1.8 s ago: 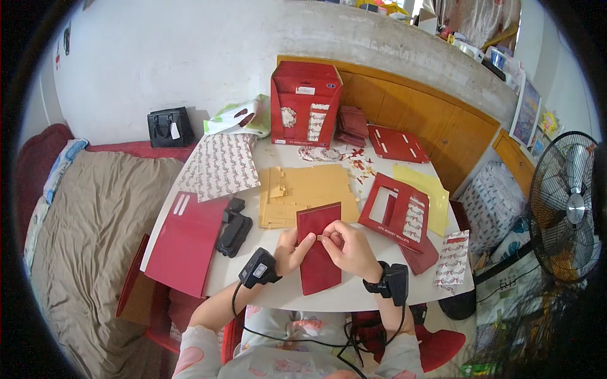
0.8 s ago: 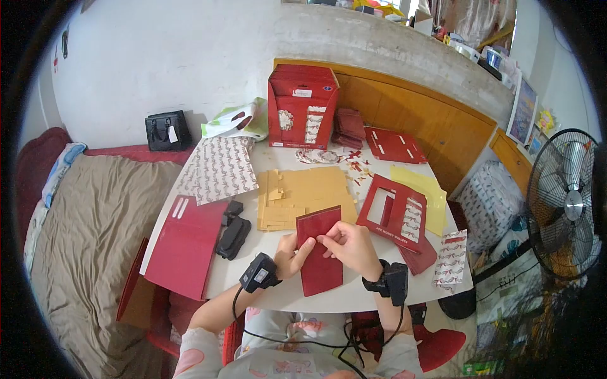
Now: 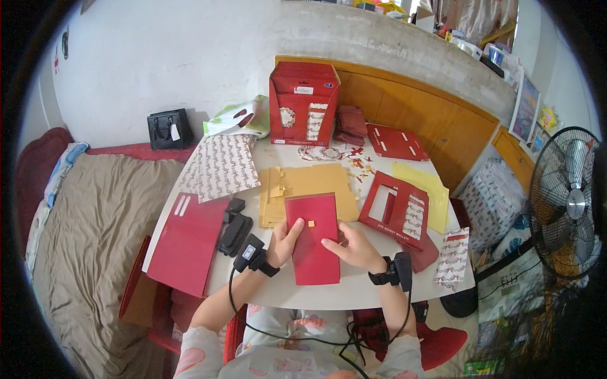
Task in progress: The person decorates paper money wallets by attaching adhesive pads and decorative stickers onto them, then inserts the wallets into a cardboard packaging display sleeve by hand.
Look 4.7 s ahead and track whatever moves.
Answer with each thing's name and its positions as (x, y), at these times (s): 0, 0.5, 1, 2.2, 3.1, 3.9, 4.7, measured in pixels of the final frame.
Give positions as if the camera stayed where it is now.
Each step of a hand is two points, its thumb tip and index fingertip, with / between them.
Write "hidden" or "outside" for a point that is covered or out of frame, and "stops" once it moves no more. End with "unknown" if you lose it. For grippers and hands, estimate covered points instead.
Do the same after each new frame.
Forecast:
stack of red money wallets: (314, 239) (315, 211) (294, 223) (293, 228) (292, 228) (292, 228) (297, 221)
left hand: (302, 221)/(308, 215) (310, 236)/(312, 219) (279, 204)/(279, 200) (285, 209)/(284, 205) (284, 210)/(283, 205) (285, 209)/(285, 206) (291, 207)/(291, 201)
right hand: (323, 241)/(326, 228) (316, 234)/(317, 213) (329, 214)/(328, 207) (314, 213)/(313, 210) (313, 213)/(312, 209) (314, 213)/(314, 209) (310, 205)/(312, 204)

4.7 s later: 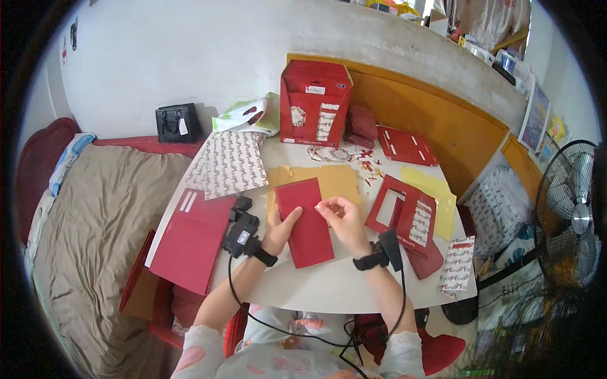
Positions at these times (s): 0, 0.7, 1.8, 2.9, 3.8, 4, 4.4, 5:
stack of red money wallets: (304, 223) (306, 225) (310, 231) (314, 237) stops
small square adhesive pad: (317, 208) (306, 214) (310, 216) (313, 219) (318, 225) stops
left hand: (299, 209)/(300, 203) (301, 216)/(305, 208) (303, 218)/(306, 212) (303, 223)/(305, 220) (309, 226)/(314, 225) stops
right hand: (319, 208)/(321, 207) (310, 214)/(313, 214) (318, 212)/(332, 217) (319, 219)/(322, 218) (374, 171)/(376, 170) stops

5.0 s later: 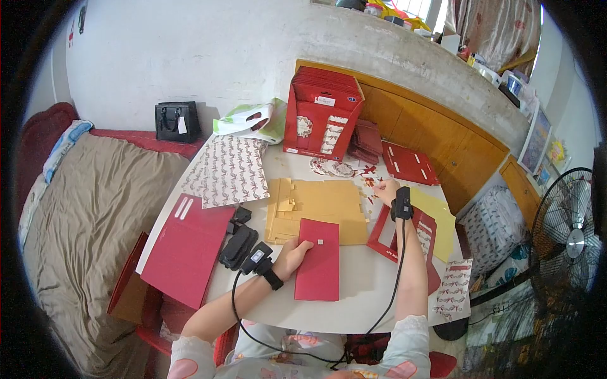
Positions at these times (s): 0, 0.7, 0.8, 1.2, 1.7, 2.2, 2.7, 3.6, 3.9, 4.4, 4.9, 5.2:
stack of red money wallets: (319, 260) (318, 260) (318, 259) (317, 260) (317, 260) (318, 256) (319, 251) (316, 250) (313, 245) (312, 246) (321, 258) (320, 259)
round wreath sticker: hidden hidden hidden hidden (341, 168) (359, 178) (333, 243) (340, 258) (329, 257) (336, 257) (327, 247) (323, 246)
small square adhesive pad: (321, 242) (320, 242) (319, 242) (320, 242) (320, 242) (317, 236) (317, 235) (316, 232) (310, 227) (310, 227) hidden hidden
left hand: (311, 243)/(316, 242) (311, 243)/(316, 243) (311, 242)/(315, 242) (311, 244)/(315, 243) (311, 245)/(314, 243) (309, 240)/(313, 239) (310, 237)/(315, 232) (307, 235)/(311, 228) (301, 231)/(306, 225) (300, 230)/(305, 223) (311, 243)/(319, 235) (302, 236)/(318, 236)
right hand: (373, 188)/(378, 190) (346, 181)/(352, 171) (342, 178)/(349, 165) (341, 178)/(343, 172) (345, 173)/(348, 172) (366, 179)/(364, 173) (347, 244)/(356, 229) (348, 249)/(347, 240) (341, 263)/(340, 248) (344, 257)/(343, 243) (339, 251)/(344, 243) (334, 251)/(341, 243)

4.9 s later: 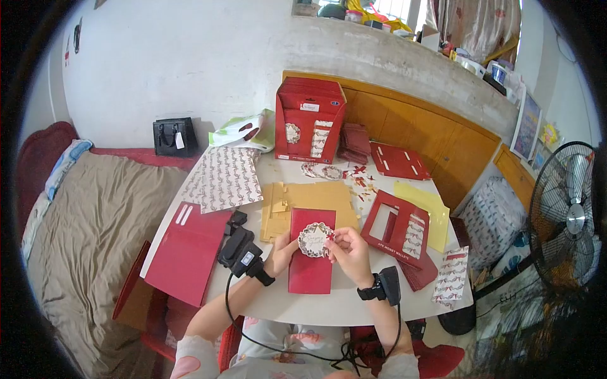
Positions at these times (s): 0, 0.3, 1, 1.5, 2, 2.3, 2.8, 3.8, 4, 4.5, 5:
stack of red money wallets: (312, 251) (311, 252) (309, 251) (310, 253) (308, 254) (305, 251) (324, 229) (310, 250) stops
round wreath sticker: (316, 240) (313, 240) (312, 241) (311, 240) (309, 242) (302, 239) (318, 219) hidden hidden hidden hidden
left hand: (302, 237)/(309, 230) (292, 231)/(308, 231) (289, 230)/(308, 229) (289, 232)/(309, 230) (309, 240)/(307, 233) (305, 237)/(305, 231) (296, 229)/(292, 215) (301, 241)/(300, 232) stops
right hand: (327, 243)/(333, 235) (324, 243)/(330, 236) (323, 243)/(329, 237) (321, 243)/(328, 237) (319, 246)/(330, 233) (315, 250)/(327, 232) (327, 238)/(335, 224) (312, 238)/(311, 235) (313, 237)/(310, 234) (333, 209)/(336, 209) (364, 185)/(367, 184)

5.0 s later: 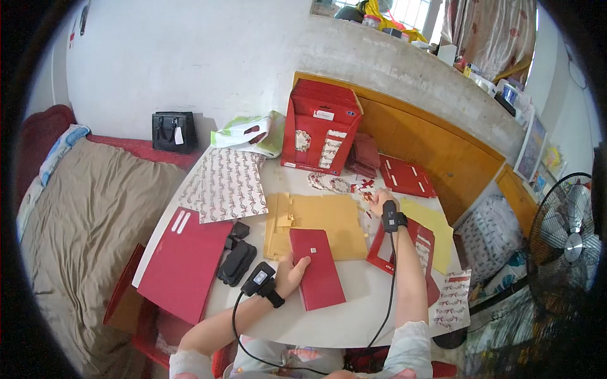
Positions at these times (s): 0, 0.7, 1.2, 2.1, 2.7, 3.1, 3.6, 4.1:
round wreath sticker: hidden hidden hidden (339, 185) (347, 253) (356, 253) (350, 260) (354, 267)
right hand: (372, 201)/(376, 200) (368, 197)/(371, 200) (370, 192)/(370, 193) (343, 187)/(345, 186) (365, 256)/(357, 245) (353, 263)/(365, 242) (348, 268)/(361, 245) (356, 268)/(367, 245)

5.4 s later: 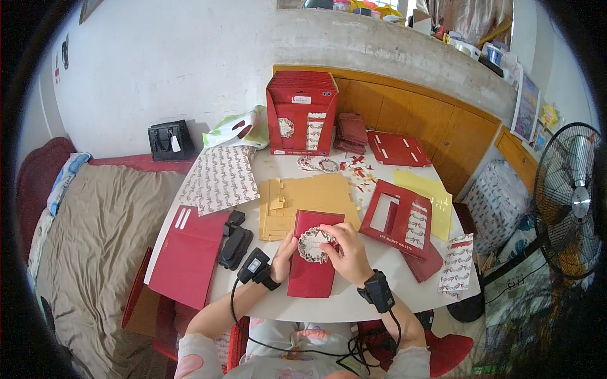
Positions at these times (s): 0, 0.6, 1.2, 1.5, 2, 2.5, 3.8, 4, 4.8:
stack of red money wallets: (315, 255) (311, 249) (313, 254) (313, 253) (329, 257) (350, 278) (429, 241) (413, 222) (400, 272)
round wreath sticker: (316, 244) (310, 240) (314, 255) (313, 256) (333, 251) (364, 273) (446, 241) (428, 226) (414, 267)
red cardboard packaging sleeve with windows: (397, 218) (397, 218) (397, 218) (397, 218) (397, 218) (397, 218) (352, 251) (326, 280) (307, 277)
left hand: (295, 236)/(309, 224) (313, 239)/(310, 231) (314, 263)/(312, 239) (317, 268)/(319, 245) (320, 269)/(315, 271) (348, 285)/(334, 288) (320, 234)/(323, 218) (292, 252)/(299, 238) (312, 287)/(319, 267)
right hand: (324, 244)/(326, 227) (322, 241)/(352, 212) (320, 259)/(326, 237) (321, 259)/(326, 240) (352, 249)/(354, 220) (370, 274)/(366, 246) (451, 241)/(452, 227) (434, 226)/(435, 215) (419, 266)/(417, 250)

